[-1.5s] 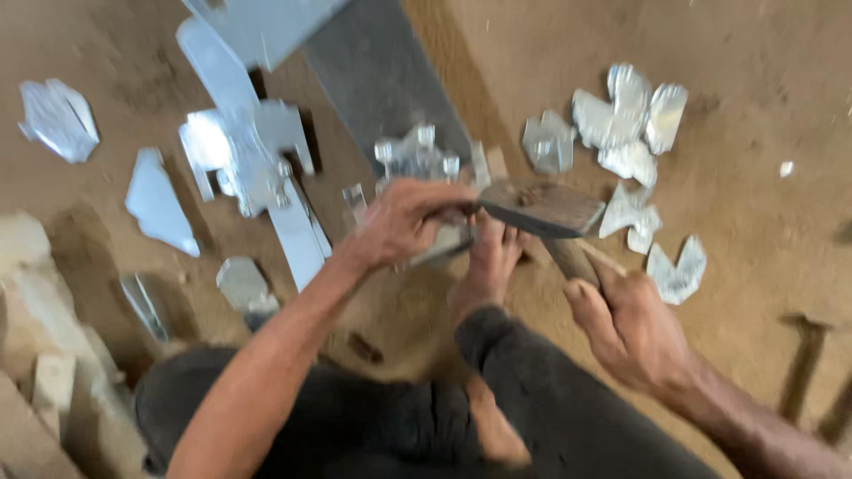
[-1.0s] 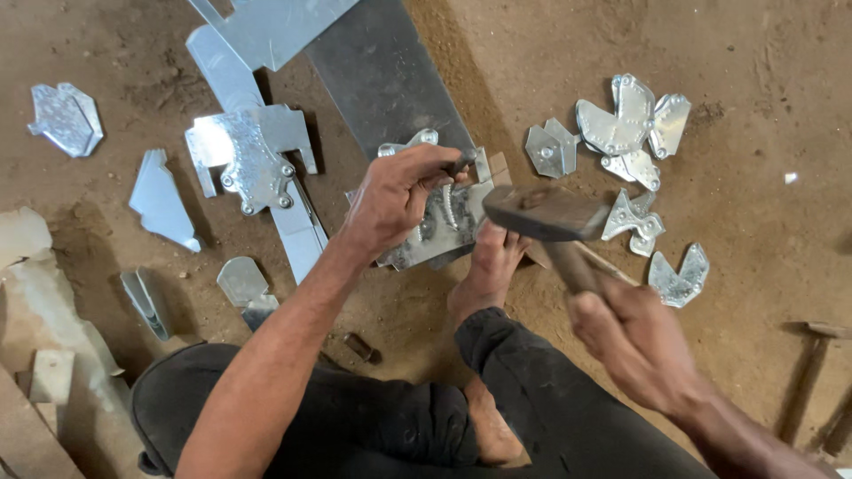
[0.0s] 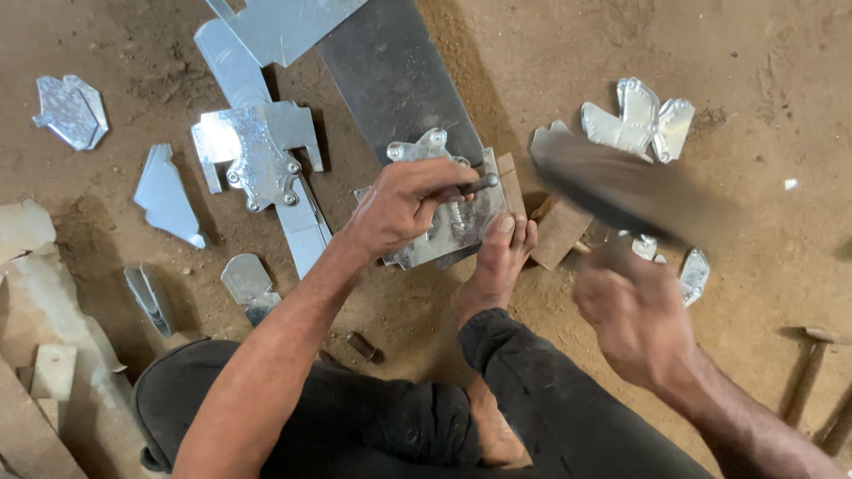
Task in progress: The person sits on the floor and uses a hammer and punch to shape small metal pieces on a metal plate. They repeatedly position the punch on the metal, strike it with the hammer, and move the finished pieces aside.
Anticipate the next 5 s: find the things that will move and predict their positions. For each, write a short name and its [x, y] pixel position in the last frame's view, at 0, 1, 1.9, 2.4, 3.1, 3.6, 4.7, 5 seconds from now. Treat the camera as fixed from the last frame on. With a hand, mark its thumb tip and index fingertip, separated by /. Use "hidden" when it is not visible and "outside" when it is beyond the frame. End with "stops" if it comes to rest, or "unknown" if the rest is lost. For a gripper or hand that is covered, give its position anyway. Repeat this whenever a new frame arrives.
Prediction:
steel hammer with wooden handle: [619, 220] [555, 224] [568, 268] [568, 268] [568, 268] [568, 268] [679, 258] [713, 232]
thin steel punch: [479, 184] [476, 206] [337, 237] [324, 208] [300, 142] [306, 162] [492, 183] [490, 179]
pronged sheet-metal cutout: [439, 210] [439, 210] [433, 189] [444, 203] [433, 165] [434, 177] [421, 173] [421, 173]
left hand: [441, 191]/[476, 176] [440, 213]/[479, 200] [387, 264]/[364, 275] [385, 215]/[350, 208] [367, 156]/[329, 160] [371, 169]/[335, 182] [450, 201]/[488, 173] [454, 199]/[491, 170]
right hand: [619, 283]/[599, 297] [583, 299]/[590, 325] [516, 185]/[523, 161] [490, 191]/[500, 169] [496, 170]/[499, 161] [494, 182]/[502, 175] [669, 301]/[641, 267] [664, 264]/[635, 251]

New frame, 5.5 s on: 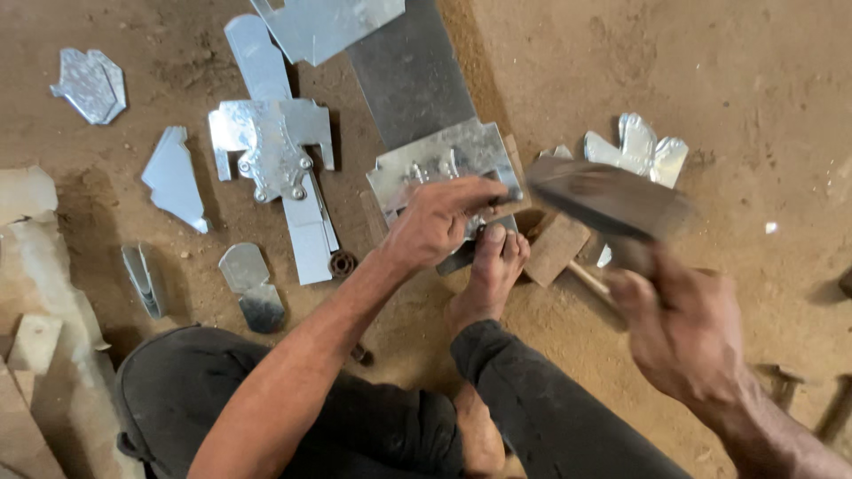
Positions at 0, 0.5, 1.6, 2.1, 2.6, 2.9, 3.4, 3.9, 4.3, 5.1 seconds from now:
steel hammer with wooden handle: [619, 224] [648, 233] [573, 219] [674, 238] [581, 222] [622, 267] [609, 250] [506, 212] [647, 248] [533, 227]
thin steel punch: [501, 198] [494, 207] [493, 200] [502, 196] [502, 203] [469, 126] [446, 198] [438, 207] [454, 200] [452, 213]
left hand: [458, 210]/[501, 190] [461, 214]/[502, 196] [476, 202]/[502, 190] [459, 210]/[501, 188] [461, 210]/[506, 196] [469, 140]/[486, 130] [436, 203]/[448, 186] [434, 207]/[452, 190] [435, 211]/[453, 190] [438, 217]/[455, 199]
right hand: [624, 269]/[618, 259] [638, 267]/[620, 287] [602, 288]/[614, 297] [637, 279]/[617, 283] [604, 287]/[591, 300] [618, 323]/[599, 354] [597, 306]/[592, 325] [575, 278]/[572, 282] [582, 266]/[582, 281] [570, 283]/[578, 290]

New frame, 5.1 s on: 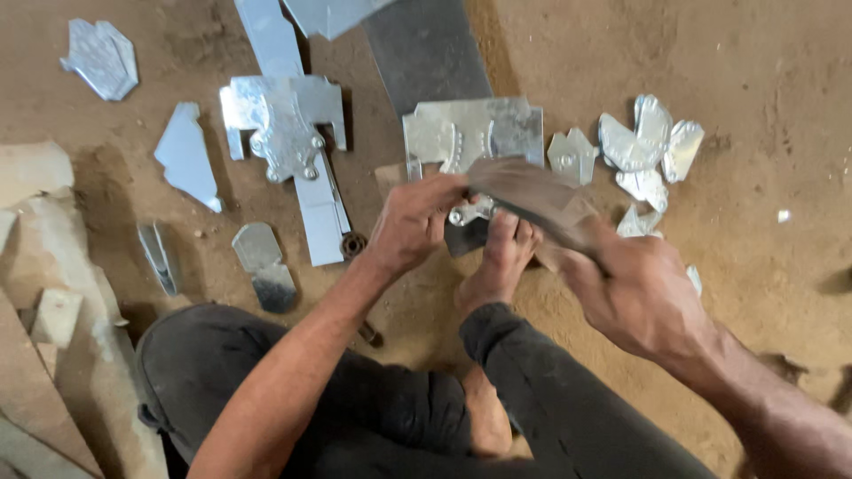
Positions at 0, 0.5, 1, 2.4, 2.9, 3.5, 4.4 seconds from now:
steel hammer with wooden handle: [546, 210] [532, 199] [542, 186] [540, 314] stops
thin steel punch: [467, 194] [467, 192] hidden [433, 353] stops
pronged sheet-metal cutout: [473, 144] [473, 144] [473, 144] [521, 151] [431, 98] [420, 84] [424, 92]
wooden mallet: [575, 237] [575, 237] [575, 237] [569, 241] [607, 232] outside [607, 83]
left hand: [451, 198]/[468, 180] [448, 193]/[469, 177] [455, 187]/[470, 169] [411, 214]/[419, 175] [350, 66]/[360, 95] [388, 95]/[373, 77] [462, 44]/[458, 39]
right hand: [583, 266]/[591, 274] [591, 260]/[591, 264] [580, 253]/[584, 256] [584, 275]/[605, 268] [613, 300]/[615, 295] [509, 125]/[514, 88] [582, 225]/[586, 195]

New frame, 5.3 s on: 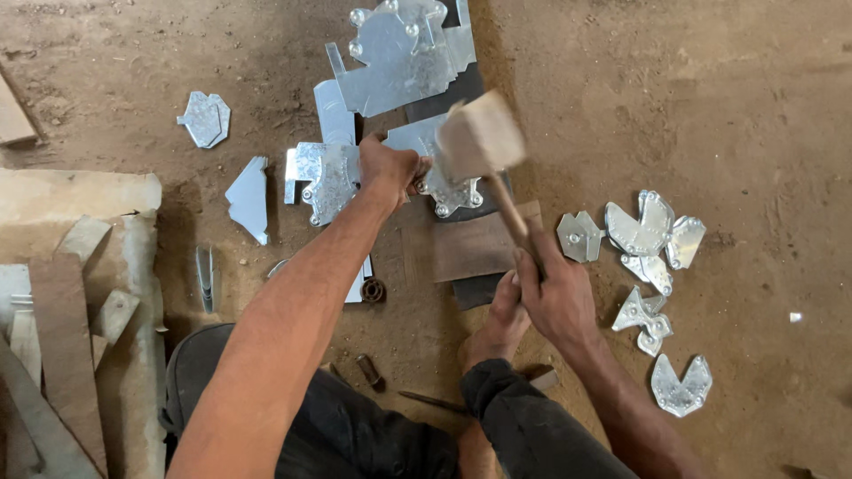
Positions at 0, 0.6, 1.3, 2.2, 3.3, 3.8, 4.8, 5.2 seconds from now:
steel hammer with wooden handle: [541, 381] [541, 381] [541, 381] [541, 381] [541, 381] [541, 381] [544, 380] [603, 330]
thin steel punch: [431, 402] [431, 402] [431, 402] [431, 402] [431, 402] [431, 402] [448, 398] [439, 322]
pronged sheet-metal cutout: [437, 160] [440, 165] [328, 179] stops
pronged sheet-metal cutout: [393, 61] [393, 61] [391, 63] [473, 133] [477, 239] [476, 233] [483, 245] [483, 245]
wooden mallet: [486, 149] [485, 109] [574, 351] stops
left hand: [421, 160]/[388, 137] [419, 159]/[397, 142] [344, 81]/[332, 87] [412, 169]/[400, 144] [432, 249]/[416, 249] [455, 283]/[436, 227] [432, 409]/[436, 389] [433, 322]/[452, 320]
right hand: [528, 255]/[540, 221] [519, 230]/[525, 222] [597, 360]/[611, 346] [508, 173]/[514, 166] [525, 241]/[538, 220] [522, 229]/[533, 210] [503, 287]/[496, 290] [610, 386]/[622, 376]

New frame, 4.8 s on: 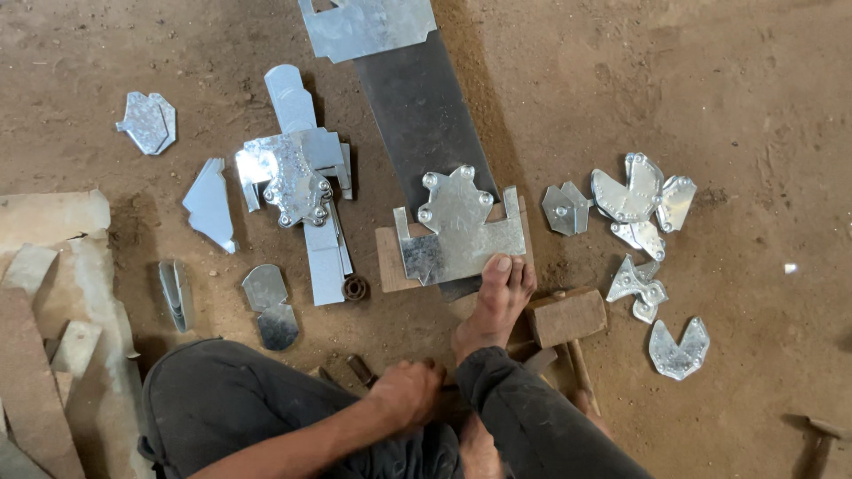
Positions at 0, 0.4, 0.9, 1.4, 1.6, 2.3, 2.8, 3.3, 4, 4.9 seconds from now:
steel hammer with wooden handle: [541, 363] [598, 303] [495, 257] [528, 251] [516, 215] [471, 210] [470, 202] [480, 188] [497, 193] [504, 227]
thin steel punch: [446, 387] [423, 320] [388, 187] [418, 202] [428, 202] [431, 207] [434, 212] [442, 212] [452, 213] [459, 230]
left hand: [431, 399]/[434, 378] [419, 318]/[438, 313] [400, 194]/[402, 175] [431, 205]/[438, 197] [432, 205]/[437, 189] [432, 203]/[437, 187] [438, 201]/[444, 192] [440, 205]/[449, 199] [447, 211]/[456, 207] [450, 222]/[460, 215]
right hand: [491, 270]/[484, 273] [609, 361]/[621, 348] [511, 302]/[527, 290] [553, 304]/[565, 308] [544, 268]/[551, 265] [515, 240]/[545, 255] [524, 229]/[553, 249] [529, 235]/[560, 250] [549, 244]/[569, 255] [549, 264]/[572, 272]

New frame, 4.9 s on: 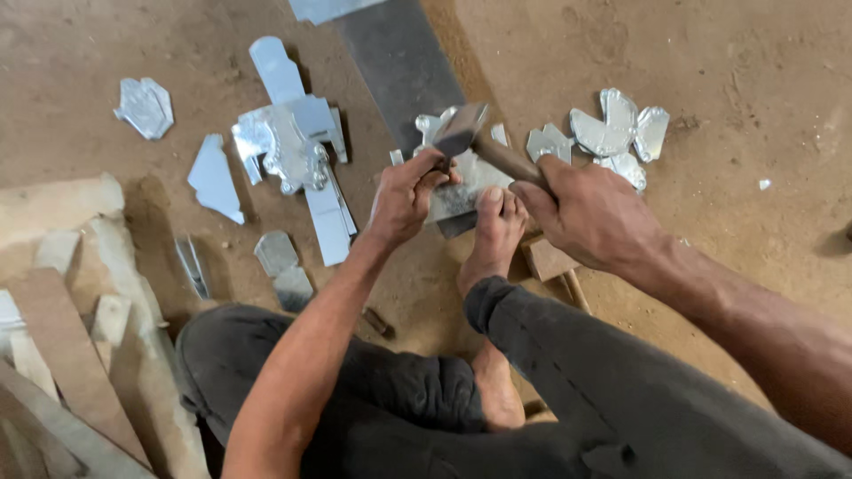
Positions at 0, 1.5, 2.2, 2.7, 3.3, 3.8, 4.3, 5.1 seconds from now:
steel hammer with wooden handle: [482, 141] [564, 230] [533, 256] [533, 243] [595, 156] [568, 107] [498, 117] [589, 110]
thin steel punch: [445, 164] [324, 143] [346, 187] [417, 134] [442, 138] [450, 141] [456, 151] [466, 163]
left hand: [437, 167]/[446, 160] [374, 155]/[359, 144] [426, 235]/[404, 179] [424, 148]/[432, 134] [432, 151]/[439, 133] [433, 156]/[447, 140] [444, 165]/[457, 149] [443, 182]/[465, 163]
right hand: [528, 180]/[550, 189] [569, 266]/[584, 260] [510, 170]/[512, 139] [529, 262]/[545, 247] [617, 205]/[622, 205] [543, 168]/[551, 190] [554, 178]/[567, 200] [602, 185]/[596, 205]

